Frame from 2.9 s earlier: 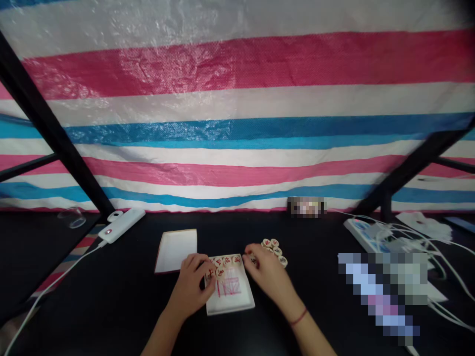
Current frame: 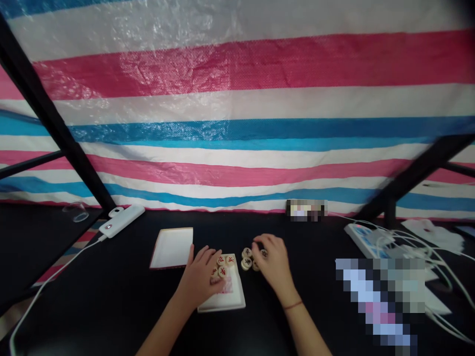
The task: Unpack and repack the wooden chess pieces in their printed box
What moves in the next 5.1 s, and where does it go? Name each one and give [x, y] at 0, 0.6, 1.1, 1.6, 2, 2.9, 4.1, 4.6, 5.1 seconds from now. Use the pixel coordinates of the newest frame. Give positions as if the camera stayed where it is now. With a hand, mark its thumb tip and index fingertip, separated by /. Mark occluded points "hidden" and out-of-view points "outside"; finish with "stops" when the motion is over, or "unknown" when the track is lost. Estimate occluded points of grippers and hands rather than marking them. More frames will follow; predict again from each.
round wooden chess piece, red character: [266, 242] [263, 238] [232, 251] [245, 253] [244, 263] [230, 269] stops
left hand: [222, 278]/[223, 253] [227, 272]/[228, 252] [226, 260]/[231, 251] [234, 280]/[234, 277] [232, 277]/[233, 265] [225, 273]/[233, 263] [221, 282]/[226, 256] [211, 276]/[217, 256] [202, 276]/[213, 258]
right hand: [255, 245]/[253, 244] [264, 238]/[260, 235] [233, 251]/[233, 247] [244, 253]/[244, 248] [243, 267]/[241, 260] [235, 277]/[226, 271] [234, 274]/[233, 277] [219, 277]/[216, 274] [222, 275]/[220, 272]

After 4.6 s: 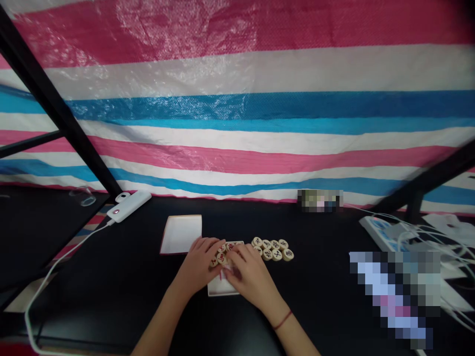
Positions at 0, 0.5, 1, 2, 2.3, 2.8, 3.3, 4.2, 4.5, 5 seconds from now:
round wooden chess piece, black character: [257, 242] [257, 242] [256, 241] [253, 238] [237, 239] [236, 248] [232, 265] [217, 266] [217, 264] [216, 261]
left hand: [220, 263]/[227, 243] [211, 262]/[222, 246] [231, 263]/[236, 239] [234, 259]/[232, 235] [229, 255]/[232, 236] [212, 275]/[216, 266] [212, 279]/[217, 279] [213, 291]/[216, 274] [219, 282]/[219, 272] [220, 265]/[222, 254]
right hand: [228, 265]/[226, 261] [232, 263]/[230, 259] [254, 239]/[253, 235] [254, 240]/[254, 235] [235, 239]/[233, 235] [231, 251]/[231, 247] [229, 273]/[227, 263] [226, 275]/[218, 268] [268, 254]/[258, 242] [265, 241]/[259, 238]

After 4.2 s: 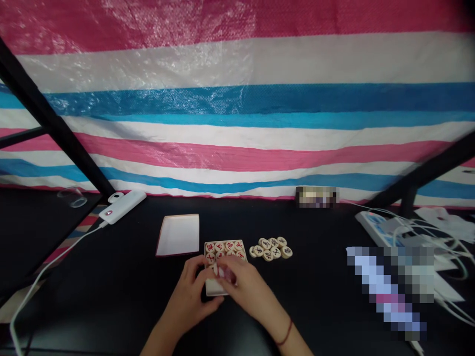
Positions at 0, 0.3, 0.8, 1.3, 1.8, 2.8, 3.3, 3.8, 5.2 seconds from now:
round wooden chess piece, black character: [263, 242] [263, 241] [264, 239] [263, 238] [226, 249] [238, 248] [226, 262] [224, 261] [223, 259]
round wooden chess piece, black character: [272, 241] [272, 241] [272, 241] [272, 241] [272, 241] [272, 241] [272, 241] [272, 241] [261, 233]
left hand: [212, 293]/[215, 276] [218, 283]/[217, 273] [219, 266]/[221, 255] [210, 248]/[212, 243] [220, 258]/[223, 243] [226, 267]/[226, 267] [216, 261]/[220, 261] [217, 268]/[218, 266] [222, 263]/[230, 253]
right hand: [225, 276]/[216, 270] [268, 253]/[257, 242] [264, 240]/[257, 236] [263, 240]/[258, 236] [222, 254]/[223, 248] [236, 250]/[236, 244] [226, 268]/[223, 265] [231, 267]/[229, 267] [258, 233]/[256, 228]

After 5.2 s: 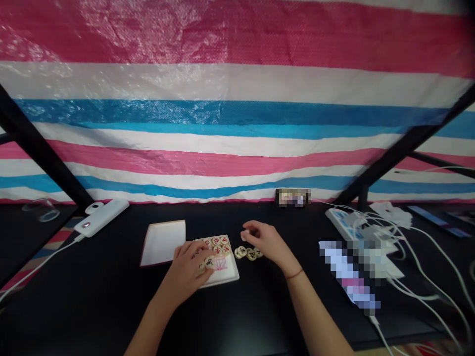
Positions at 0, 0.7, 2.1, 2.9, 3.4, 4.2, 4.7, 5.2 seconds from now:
round wooden chess piece, black character: [245, 234] [238, 237] [218, 261] stops
round wooden chess piece, black character: [264, 241] [264, 241] [264, 241] [260, 239] [230, 247] [242, 241] [240, 246] [240, 253]
left hand: [208, 266]/[216, 256] [222, 262]/[222, 262] [209, 269]/[210, 264] [220, 266]/[225, 258] [223, 261]/[224, 239] [230, 267]/[231, 262] [231, 264]/[230, 265] [228, 262]/[227, 266]
right hand: [242, 234]/[240, 230] [237, 235]/[237, 232] [221, 265]/[220, 262] [258, 239]/[260, 236] [228, 247]/[228, 242] [242, 239]/[241, 237] [237, 243]/[236, 239] [240, 258]/[238, 252]

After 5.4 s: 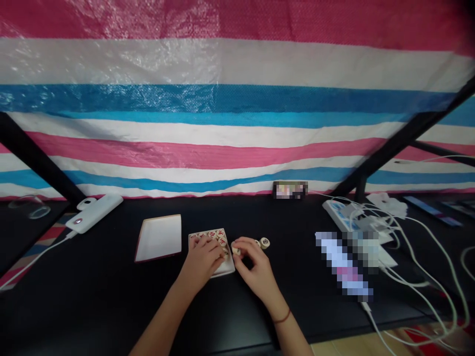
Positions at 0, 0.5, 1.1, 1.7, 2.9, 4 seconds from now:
round wooden chess piece, black character: [236, 250] [229, 253] [224, 253] stops
round wooden chess piece, black character: [236, 245] [236, 245] [236, 245] [236, 245] [216, 255] [230, 248]
left hand: [223, 256]/[222, 259] [216, 259]/[224, 245] [212, 259]/[220, 244] [196, 263]/[199, 265] [202, 263]/[206, 246] [199, 271]/[201, 273]
right hand: [236, 254]/[231, 248] [232, 257]/[226, 254] [227, 257]/[225, 258] [253, 243]/[248, 242] [218, 259]/[213, 250] [227, 249]/[228, 243]

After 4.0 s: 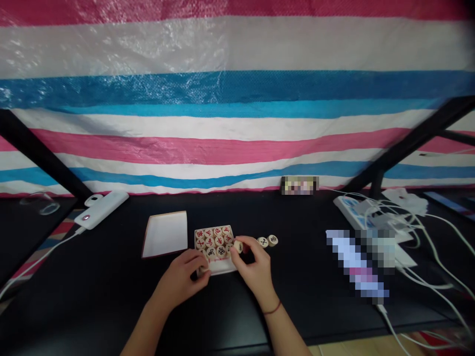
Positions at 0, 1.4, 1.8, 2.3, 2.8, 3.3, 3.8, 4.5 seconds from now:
round wooden chess piece, black character: [237, 246] [235, 249] [235, 250] [210, 268] [208, 269] hidden hidden hidden
round wooden chess piece, black character: [253, 245] [253, 245] [253, 245] [253, 245] [253, 245] [253, 244] [221, 257] [238, 246]
left hand: [206, 268]/[208, 270] [201, 270]/[207, 277] [201, 274]/[210, 274] [195, 262]/[203, 262] [198, 261]/[206, 261] [206, 271]/[217, 252] [212, 266]/[215, 248] [203, 258]/[204, 255]
right hand: [235, 247]/[235, 241] [232, 251]/[233, 246] [231, 253]/[232, 245] [205, 277]/[206, 267] [206, 273]/[203, 271] [259, 250]/[247, 240] [215, 261]/[216, 251] [235, 248]/[234, 241]

